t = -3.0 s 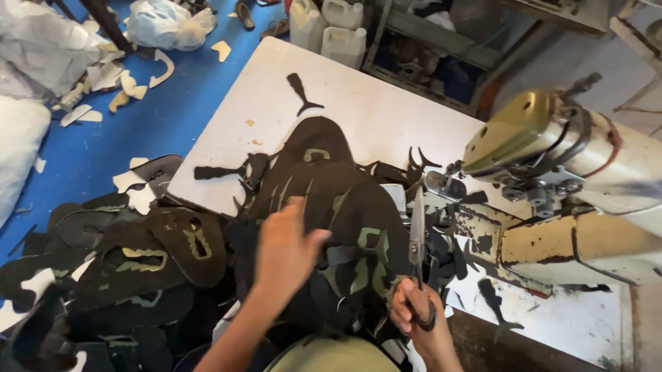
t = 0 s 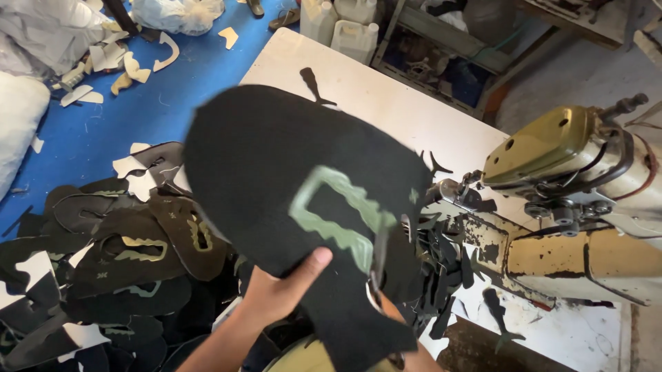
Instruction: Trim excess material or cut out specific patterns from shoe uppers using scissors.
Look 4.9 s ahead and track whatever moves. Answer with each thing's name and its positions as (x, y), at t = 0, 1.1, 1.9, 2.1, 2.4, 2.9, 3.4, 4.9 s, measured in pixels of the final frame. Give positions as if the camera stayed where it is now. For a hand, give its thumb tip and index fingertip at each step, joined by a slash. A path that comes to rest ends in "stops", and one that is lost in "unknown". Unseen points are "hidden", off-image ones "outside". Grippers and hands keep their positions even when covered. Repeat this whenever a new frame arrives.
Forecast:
metal scissors: hidden (361, 287) (370, 297) (374, 295) (376, 289) (370, 289) (377, 275) (373, 250)
black shoe upper with green trim: (310, 207) (327, 205) (346, 232) (339, 226) (342, 222) (347, 237) (345, 230) (355, 232)
left hand: (323, 255)/(322, 243) (299, 233)/(297, 205) (324, 266)/(326, 234) (323, 266)/(321, 241) (324, 262)/(319, 240) (322, 267)/(325, 241) (335, 271)/(335, 253) (329, 256)/(326, 229)

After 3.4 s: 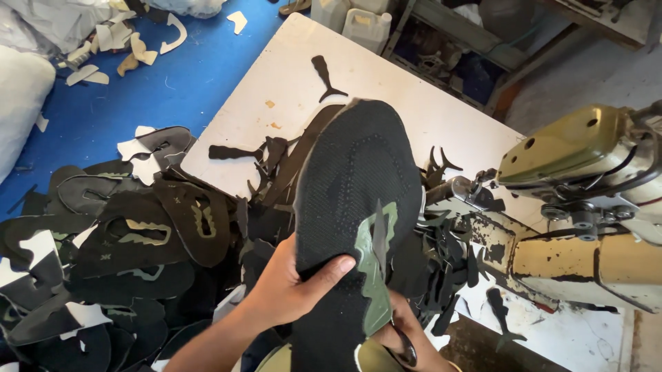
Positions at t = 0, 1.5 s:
metal scissors: (383, 269) (383, 244)
left hand: (346, 264)/(346, 246) (341, 248)/(340, 221)
right hand: (373, 329)/(364, 293) (399, 293)/(368, 251)

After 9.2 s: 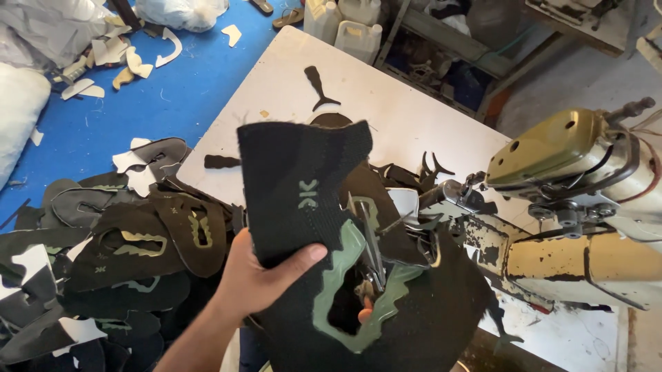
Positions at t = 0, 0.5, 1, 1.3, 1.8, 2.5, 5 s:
metal scissors: hidden hidden hidden (371, 274) (422, 272) (418, 279) hidden
black shoe upper with green trim: (336, 274) (329, 278) (300, 279) (115, 241) (147, 248) stops
black shoe upper with green trim: (372, 207) (372, 207) (372, 207) (372, 207) (396, 236) (383, 207) hidden
stack of black shoe uppers: (357, 186) (357, 186) (357, 186) (357, 186) (357, 186) (357, 186) (311, 230)
left hand: (314, 251)/(311, 233) (310, 254)/(309, 240) (274, 265)/(270, 242) (66, 227)/(25, 218) (344, 249)/(316, 204) (293, 223)/(294, 214) (283, 296)/(269, 264)

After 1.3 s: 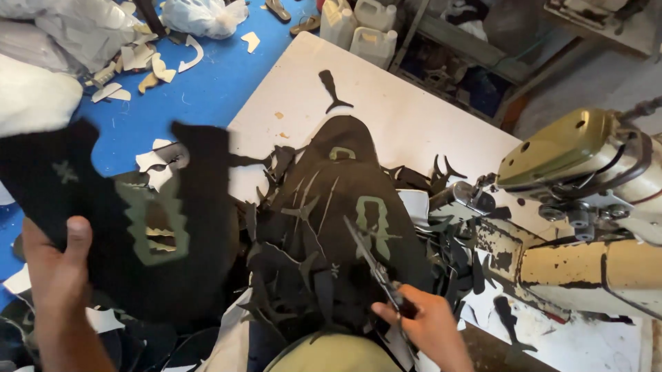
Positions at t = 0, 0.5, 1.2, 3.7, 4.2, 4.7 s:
metal scissors: (381, 275) (432, 275) (428, 282) hidden hidden (408, 351)
black shoe upper with green trim: (140, 232) (167, 239) stops
black shoe upper with green trim: (370, 225) (403, 225) (387, 188) hidden hidden (396, 137)
stack of black shoe uppers: (331, 202) (331, 202) (331, 202) (325, 231) (288, 192) (288, 192)
left hand: (95, 218)/(60, 208) (355, 249)/(328, 204) (306, 221)/(307, 212) (294, 295)/(281, 264) (329, 266)/(309, 232) (344, 239)/(342, 221)
right hand: (379, 308)/(393, 309) (446, 303)/(407, 311) (406, 307)/(404, 316) unknown

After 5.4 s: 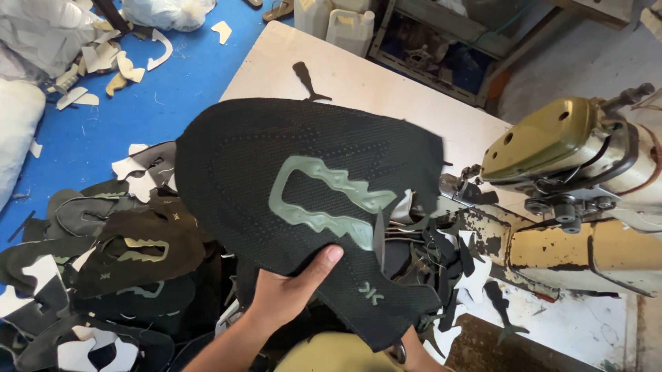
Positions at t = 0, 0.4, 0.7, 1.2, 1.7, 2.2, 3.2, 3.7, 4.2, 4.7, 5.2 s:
metal scissors: (394, 306) (389, 283) (385, 265) (379, 275) (368, 283) (374, 290) (380, 280) (370, 293) (380, 293) (379, 262) (376, 289)
black shoe upper with green trim: (316, 191) (309, 193) (325, 209) (331, 198) (334, 202) (348, 219) (347, 226) (343, 232) (351, 244) (355, 233) (350, 250)
left hand: (335, 253)/(332, 243) (323, 249)/(324, 240) (339, 265)/(341, 259) (312, 243)/(314, 238) (305, 231)/(302, 216) (326, 254)/(323, 232) (329, 262)/(327, 240) (318, 244)/(313, 216) (338, 263)/(338, 235) (337, 258)/(331, 222) (331, 256)/(322, 232)

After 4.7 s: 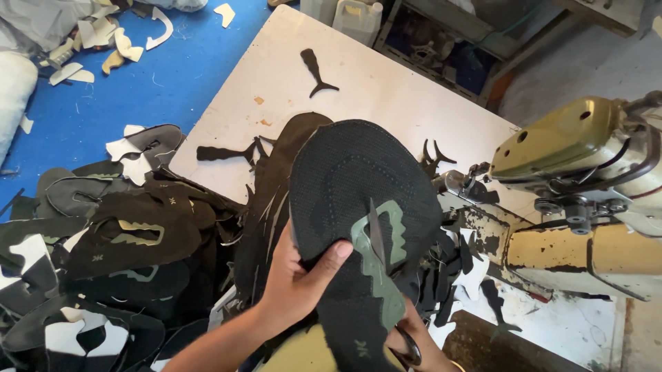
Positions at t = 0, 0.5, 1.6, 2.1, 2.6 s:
metal scissors: (380, 253) (376, 280) (377, 252) (372, 233) (372, 246)
black shoe upper with green trim: (362, 222) (357, 239) (361, 232) (360, 229) (360, 238)
left hand: (343, 247)/(337, 211) (338, 244)/(329, 220) (339, 235)/(329, 212) (334, 243)/(330, 191) (334, 261)/(339, 223)
right hand: (371, 319)/(355, 278) (368, 322)/(362, 308) (384, 314)/(358, 267) (385, 284)/(365, 253) (385, 294)/(359, 260)

